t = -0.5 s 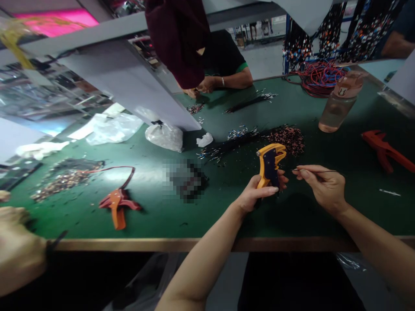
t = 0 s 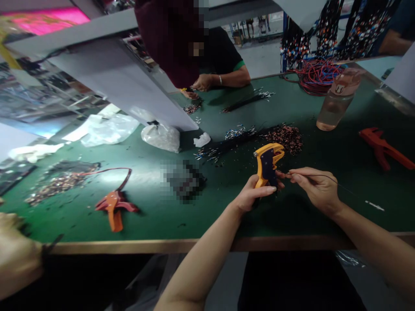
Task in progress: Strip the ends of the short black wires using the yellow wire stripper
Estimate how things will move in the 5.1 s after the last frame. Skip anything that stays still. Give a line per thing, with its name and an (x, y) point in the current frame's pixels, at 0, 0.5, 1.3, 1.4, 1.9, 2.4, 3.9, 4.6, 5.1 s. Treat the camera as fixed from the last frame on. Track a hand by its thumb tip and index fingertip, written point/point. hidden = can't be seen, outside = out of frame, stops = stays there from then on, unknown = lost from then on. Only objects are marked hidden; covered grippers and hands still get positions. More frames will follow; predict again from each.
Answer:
yellow and navy wire stripper: (267, 167) (264, 166) (264, 166) (258, 163) (272, 174) (274, 176) (268, 173) (260, 166) (243, 157)
short black wire: (328, 177) (327, 177) (329, 172) (324, 167) (325, 158) (321, 159) (321, 160) (317, 166) (332, 164)
left hand: (275, 190)/(281, 177) (276, 186)/(277, 178) (277, 183)/(271, 182) (273, 183)/(273, 177) (277, 199)/(284, 185) (279, 203)/(286, 187) (280, 195)/(279, 191) (273, 189)/(278, 168) (258, 172)/(261, 157)
right hand: (293, 176)/(287, 175) (291, 175)/(285, 174) (294, 170)/(289, 172) (298, 165)/(294, 168) (314, 151)/(306, 159) (307, 153)/(302, 161) (303, 156)/(299, 165) (293, 165)/(292, 172) (305, 154)/(303, 162)

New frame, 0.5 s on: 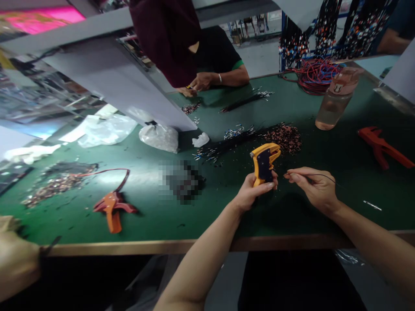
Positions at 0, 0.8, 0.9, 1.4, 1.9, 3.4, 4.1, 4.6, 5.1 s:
yellow and navy wire stripper: (263, 166) (263, 165) (257, 162) (271, 173) (273, 175) (267, 173) (259, 166) (241, 157) (254, 162)
short black wire: (326, 176) (328, 171) (323, 166) (324, 157) (320, 158) (320, 160) (316, 165) (331, 163) (325, 168)
left hand: (275, 186)/(276, 177) (275, 182)/(270, 182) (272, 182)/(272, 177) (276, 199)/(283, 185) (278, 203)/(285, 187) (278, 194)/(278, 191) (272, 188)/(277, 168) (257, 171)/(260, 157) (267, 182)/(273, 166)
right hand: (290, 174)/(284, 174) (293, 170)/(288, 171) (297, 165)/(293, 168) (312, 150)/(304, 159) (305, 153)/(301, 160) (301, 156)/(298, 164) (292, 165)/(291, 171) (304, 154)/(302, 161) (297, 159)/(295, 165)

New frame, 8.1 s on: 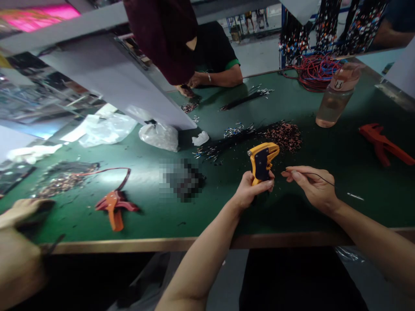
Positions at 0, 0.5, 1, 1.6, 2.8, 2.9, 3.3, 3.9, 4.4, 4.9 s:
yellow and navy wire stripper: (261, 165) (262, 166) (262, 165) (269, 174) (264, 168) (252, 162) (252, 161) (256, 160) (259, 164) (266, 168)
short black wire: (320, 176) (321, 176) (325, 156) (322, 155) (325, 161) (327, 158) (320, 166) (316, 175) (326, 167) (315, 194)
left hand: (275, 184)/(273, 179) (276, 182)/(268, 185) (272, 187)/(276, 175) (276, 198)/(281, 185) (278, 184)/(272, 184) (269, 181)/(269, 175) (267, 181)/(271, 167) (268, 178)/(272, 164) (270, 187)/(275, 171) (279, 189)/(280, 178)
right hand: (290, 173)/(283, 170) (291, 172)/(284, 170) (312, 150)/(303, 155) (310, 149)/(300, 157) (302, 155)/(294, 160) (306, 152)/(297, 158) (296, 160)/(290, 164) (289, 165)/(284, 166) (299, 160)/(296, 164) (288, 179)/(281, 182)

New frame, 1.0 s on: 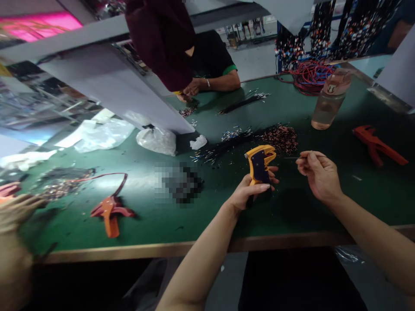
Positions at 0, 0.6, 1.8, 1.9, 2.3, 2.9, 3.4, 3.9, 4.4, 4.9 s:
yellow and navy wire stripper: (259, 168) (266, 176) (261, 170) (249, 164) (249, 164) (253, 163) (256, 167) (263, 170) stops
short black wire: (320, 157) (316, 156) (320, 162) (321, 160) (315, 167) (311, 176) (321, 168) (310, 194) (307, 197) (305, 197)
left hand: (269, 189)/(273, 177) (273, 199)/(278, 187) (275, 185)/(269, 186) (266, 183)/(266, 178) (264, 183)/(268, 169) (265, 180)/(269, 166) (267, 189)/(272, 173) (276, 190)/(277, 180) (277, 190)/(278, 179) (281, 188)/(275, 187)
right hand: (306, 152)/(298, 157) (305, 151)/(296, 159) (298, 156)/(291, 162) (301, 154)/(293, 160) (292, 162)/(286, 165) (285, 167)/(281, 168) (295, 162)/(292, 166) (284, 180)/(278, 183) (282, 183)/(275, 186) (281, 185)/(274, 186)

